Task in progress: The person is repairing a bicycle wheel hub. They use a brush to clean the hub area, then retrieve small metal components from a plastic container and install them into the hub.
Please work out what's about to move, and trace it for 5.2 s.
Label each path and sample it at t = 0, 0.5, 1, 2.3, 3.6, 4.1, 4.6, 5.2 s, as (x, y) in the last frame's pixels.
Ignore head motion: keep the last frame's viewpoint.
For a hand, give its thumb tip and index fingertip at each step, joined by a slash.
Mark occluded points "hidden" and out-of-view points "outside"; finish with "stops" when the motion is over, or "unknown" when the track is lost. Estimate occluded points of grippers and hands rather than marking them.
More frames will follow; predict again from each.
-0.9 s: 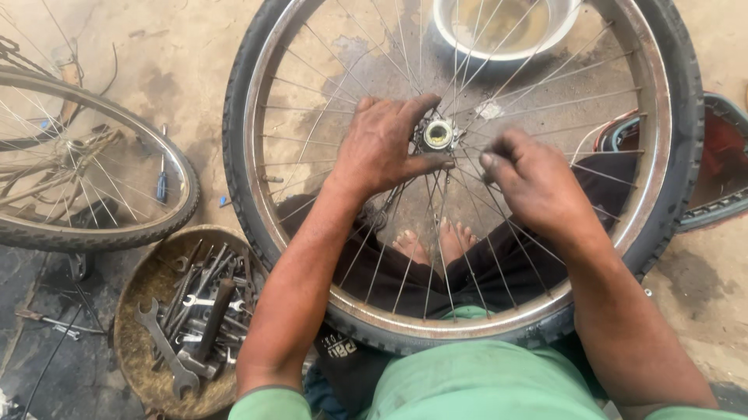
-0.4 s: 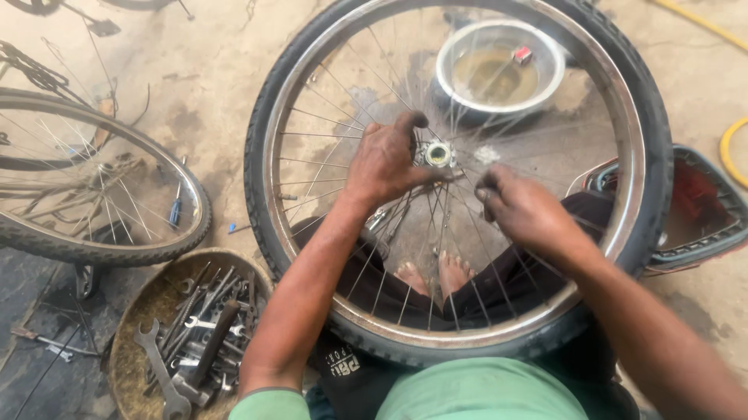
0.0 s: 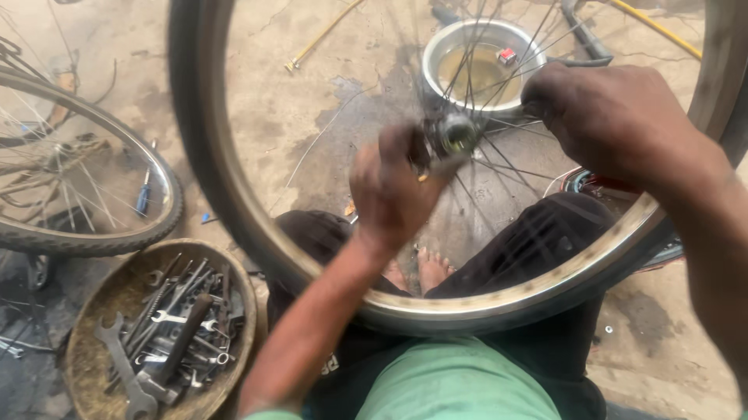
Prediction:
bicycle wheel with black tire: (453, 126) (426, 136) (427, 131) (432, 131) (442, 137) (438, 140) (440, 139) (444, 135)
left hand: (466, 163)/(419, 133) (446, 182)/(406, 155) (452, 191)/(415, 150) (454, 196)/(419, 152) (454, 201)/(423, 160) (454, 199)/(423, 160) (453, 201)/(420, 160) (454, 204)/(436, 180)
right hand: (540, 107)/(539, 104) (484, 130)/(487, 125) (457, 169)/(463, 154) outside (502, 157)/(501, 145) (452, 163)/(450, 153) (556, 132)/(548, 106) (492, 205)/(493, 173)

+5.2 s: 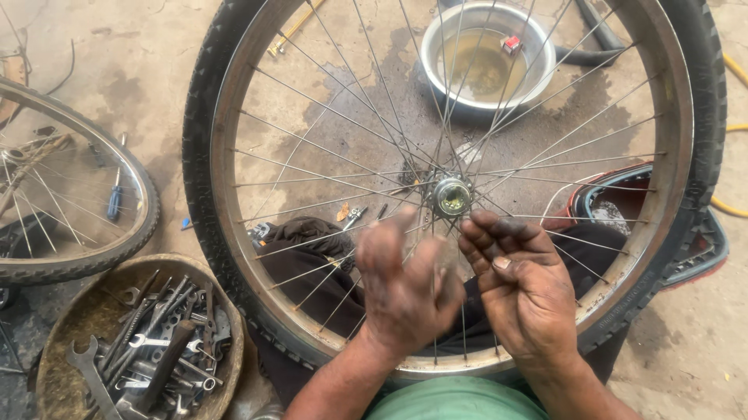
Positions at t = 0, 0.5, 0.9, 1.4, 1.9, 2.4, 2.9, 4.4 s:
left hand: (457, 260)/(440, 235) (488, 276)/(484, 270) (446, 264)/(445, 251) (421, 249)/(429, 224) (421, 243)/(413, 205) (417, 239)/(408, 203) (413, 238)/(407, 204) (425, 250)/(410, 214)
right hand: (498, 260)/(500, 225) (501, 264)/(483, 222) (456, 270)/(462, 259) (454, 227)/(458, 219) (453, 198)/(456, 196) (459, 205)/(451, 194) (484, 215)/(478, 208) (614, 226)/(605, 221)

